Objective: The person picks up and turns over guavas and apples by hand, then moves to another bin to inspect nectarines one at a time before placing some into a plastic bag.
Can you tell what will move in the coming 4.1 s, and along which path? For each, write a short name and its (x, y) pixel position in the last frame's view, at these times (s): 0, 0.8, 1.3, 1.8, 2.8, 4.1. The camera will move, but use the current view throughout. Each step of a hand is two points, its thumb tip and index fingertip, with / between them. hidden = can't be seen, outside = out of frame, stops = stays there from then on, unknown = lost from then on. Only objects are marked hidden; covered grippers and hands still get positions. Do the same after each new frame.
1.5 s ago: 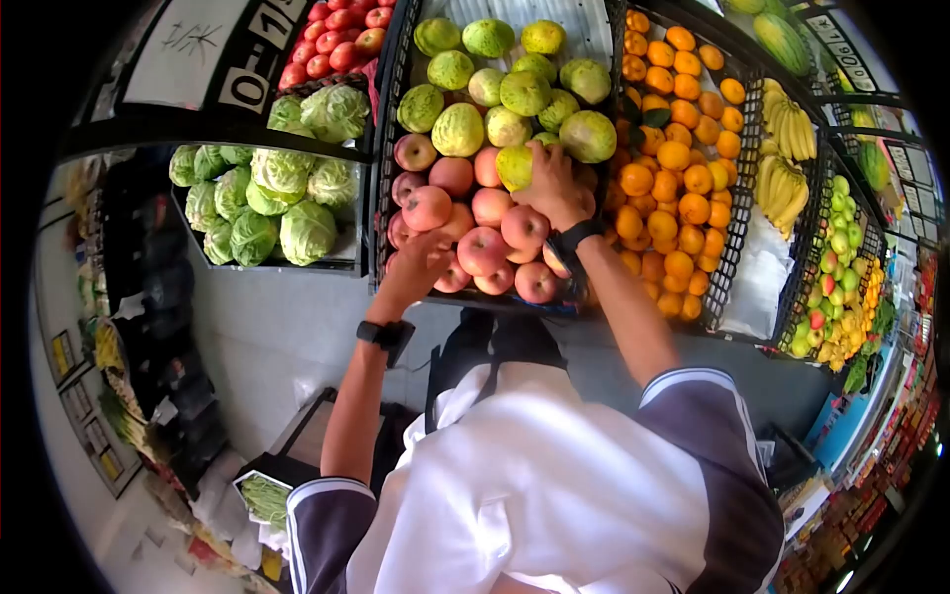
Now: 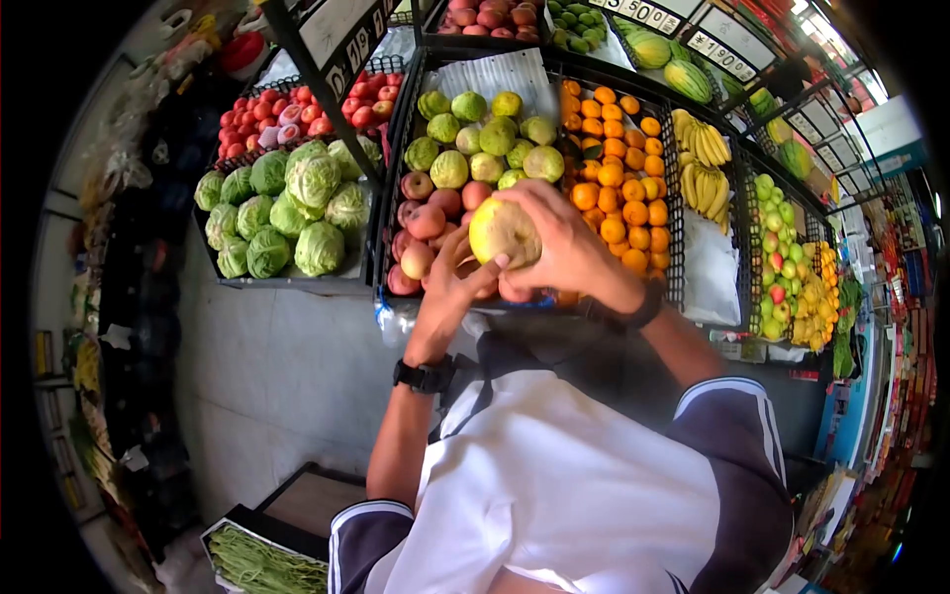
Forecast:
yellow-green guava with a brown patch: (503, 233) (484, 81) stops
green guava: (497, 138) (497, 138) (492, 139) (511, 107) (536, 95) (539, 103)
left hand: (503, 257)/(488, 227) (455, 173)/(449, 145) (464, 168)/(453, 150) (497, 108)/(511, 121) (490, 164)/(487, 147) (518, 204)/(506, 190)
right hand: (507, 269)/(500, 197) (481, 91)/(485, 69) (495, 147)/(485, 122) (514, 119)/(522, 83) (534, 101)/(539, 77) (529, 182)/(539, 132)

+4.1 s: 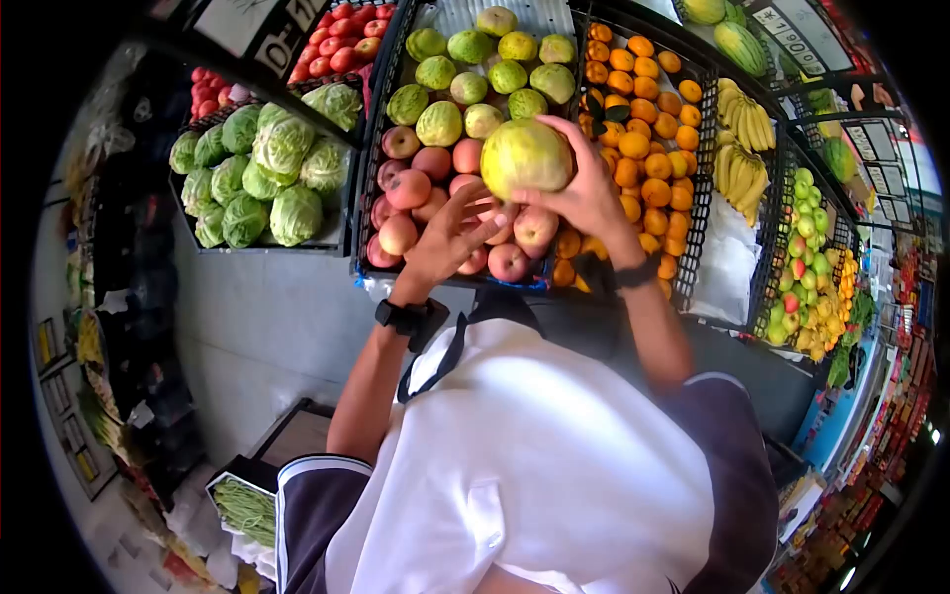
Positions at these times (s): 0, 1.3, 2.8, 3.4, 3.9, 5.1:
large speckled yellow-green guava: (525, 160) (446, 82) (458, 17) stops
red apple: (498, 204) (498, 204) (498, 204) (494, 206) (498, 204) (564, 380)
left hand: (501, 220)/(492, 187) (416, 83)/(422, 69) (366, 225)/(364, 218) (379, 277)/(374, 263) (388, 267)/(385, 252) (556, 388)/(557, 367)
right hand: (518, 195)/(540, 123) (449, 61)/(447, 49) (577, 140)/(584, 125) (491, 224)/(487, 188) (492, 219)/(498, 186) (560, 411)/(589, 395)

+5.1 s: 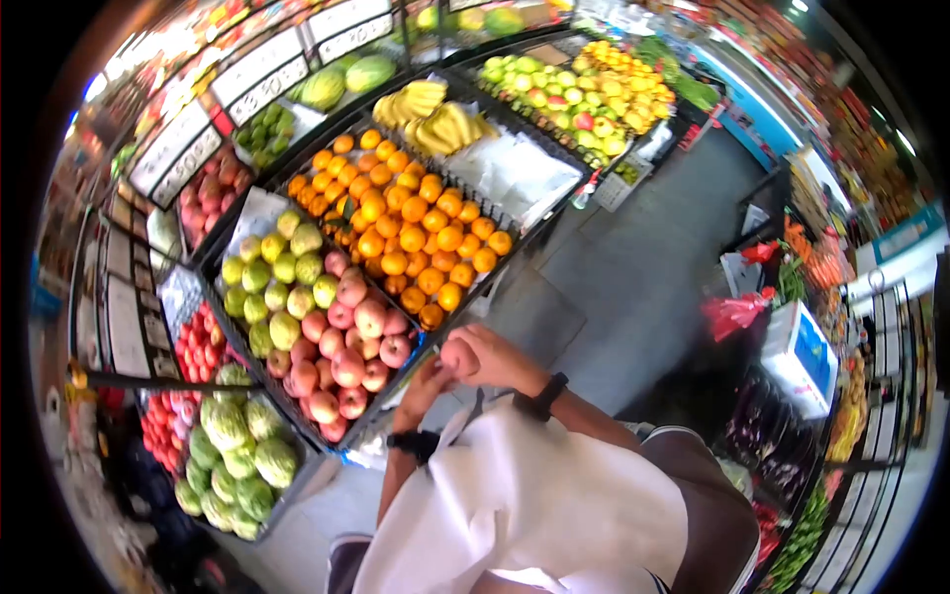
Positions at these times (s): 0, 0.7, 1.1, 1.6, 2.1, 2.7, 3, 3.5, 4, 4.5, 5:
red apple: (459, 356) (345, 358) (340, 314) hidden hidden hidden hidden hidden hidden hidden hidden
yellow-orange nectarine: hidden hidden hidden hidden hidden hidden hidden (663, 97) (663, 97) (648, 85) (677, 65)
left hand: (451, 365)/(452, 357) (348, 353)/(336, 363) (348, 321)/(344, 315) (405, 251)/(398, 241) (678, 214)/(675, 212) (747, 159)/(744, 157) (744, 148)/(740, 148) (715, 112)/(712, 113) (692, 85)/(688, 86) (685, 85)/(681, 86) (686, 63)/(677, 53)
right hand: (465, 372)/(455, 340) (453, 335)/(437, 306) (506, 323)/(507, 293) (615, 292)/(624, 274) (706, 273)/(707, 266) (763, 225)/(763, 224) (756, 197)/(756, 197) (737, 132)/(735, 131) (684, 88)/(678, 78) (656, 82)/(650, 73) (683, 57)/(672, 60)

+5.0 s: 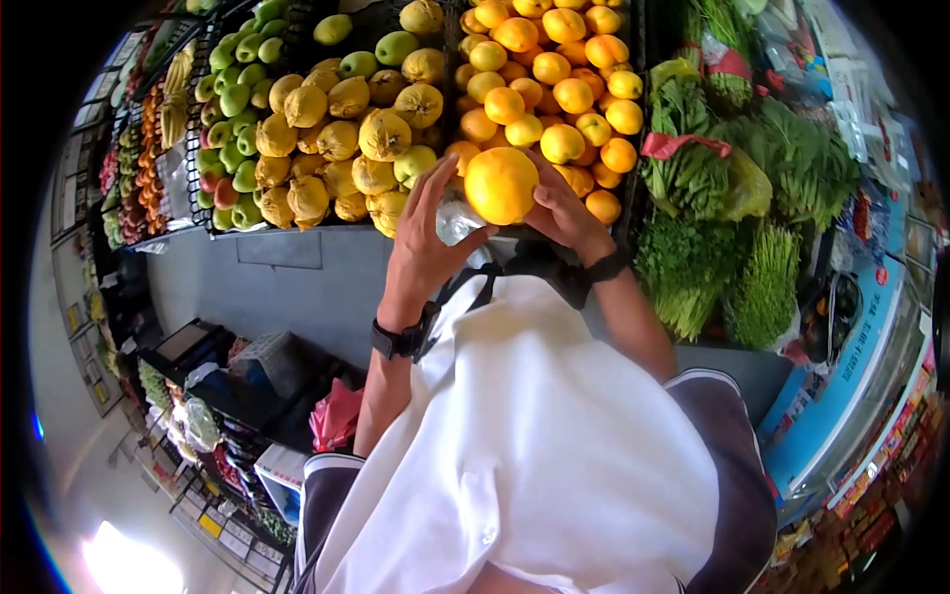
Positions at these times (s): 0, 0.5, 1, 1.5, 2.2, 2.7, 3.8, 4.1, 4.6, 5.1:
yellow-orange nectarine: (500, 184) (440, 227) (490, 16) outside outside stops
yellow-orange nectarine: (573, 95) (573, 95) (573, 95) (573, 95) (573, 95) (555, 54) (558, 6) outside outside outside
left hand: (487, 220)/(462, 155) (422, 285)/(421, 233) (475, 40)/(477, 30) (518, 46)/(509, 37) (506, 89)/(498, 71) (507, 20)/(498, 8) outside outside outside outside
right hand: (539, 188)/(505, 152) (451, 259)/(452, 227) (488, 10)/(512, 0) outside outside (558, 30)/(559, 1) outside outside outside outside

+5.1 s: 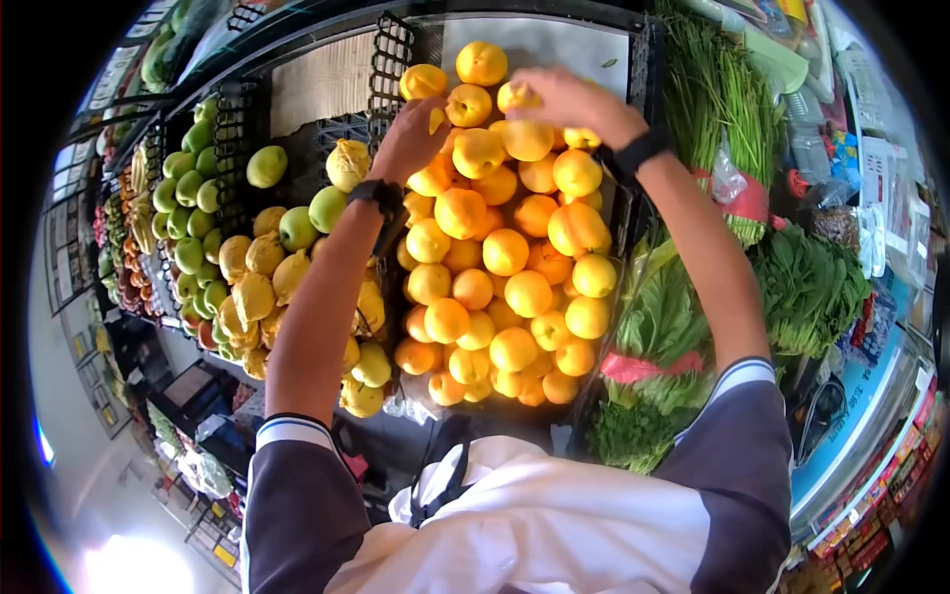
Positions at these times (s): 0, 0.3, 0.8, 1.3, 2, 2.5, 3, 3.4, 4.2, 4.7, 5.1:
yellow nectarine: (527, 137) (524, 140) (448, 471) outside (527, 32) (528, 62) stops
yellow-orange nectarine: (582, 135) (582, 135) (582, 135) (582, 135) (582, 135) (582, 135) (584, 126) (602, 378) outside (476, 497) (605, 62)
left hand: (448, 125)/(442, 102) (449, 181)/(439, 155) (422, 512)/(399, 431) (410, 584)/outside (513, 14)/(526, 40) (519, 75)/(501, 69) (420, 168)/(420, 160) (332, 471)/(334, 435) outside (462, 527)/(442, 486) (541, 91)/(530, 62)
right hand: (510, 116)/(514, 86) (530, 165)/(523, 117) (456, 536)/(453, 433) outside (527, 33)/(537, 31) (546, 68)/(553, 58) (592, 137)/(587, 96) (568, 427)/(654, 321) outside (475, 521)/(505, 464) (596, 62)/(622, 56)

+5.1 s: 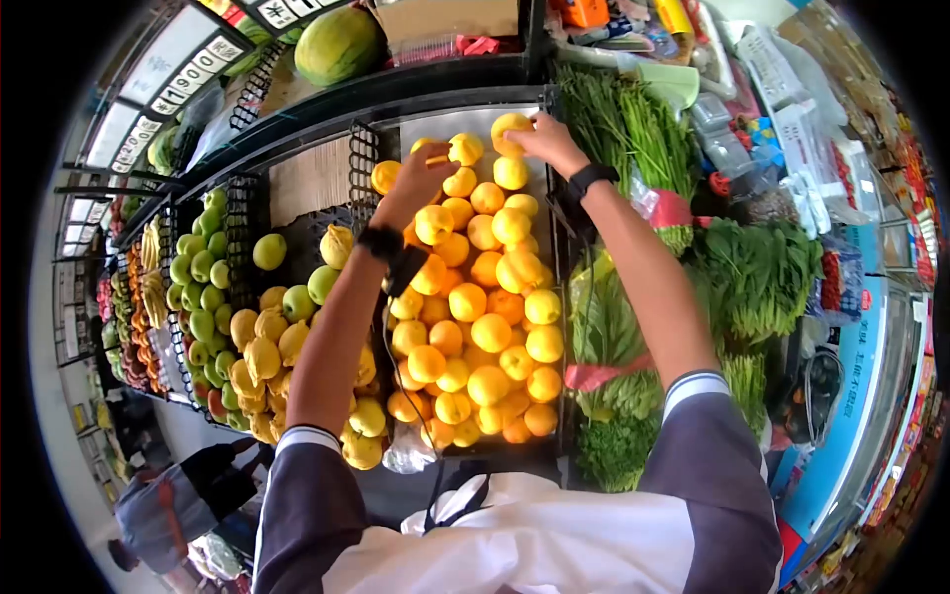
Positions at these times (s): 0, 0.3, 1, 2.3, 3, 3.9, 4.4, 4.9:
yellow nectarine: (465, 148) (469, 147) (487, 157) stops
yellow-orange nectarine: (511, 226) (511, 226) (511, 226) (505, 230) outside (343, 254) (383, 143) (383, 147)
left hand: (460, 164)/(453, 146) (474, 159)/(466, 126) (485, 168)/(493, 140) (414, 346)/(413, 321) outside/(339, 557) (364, 266)/(359, 242) (387, 180)/(382, 162) (397, 222)/(397, 209)
right hand: (503, 135)/(526, 125) (498, 134)/(507, 122) (511, 132)/(507, 123) (504, 244)/(500, 212) (369, 587)/(361, 562) (350, 259)/(365, 217) (379, 145)/(393, 131) (427, 226)/(420, 203)

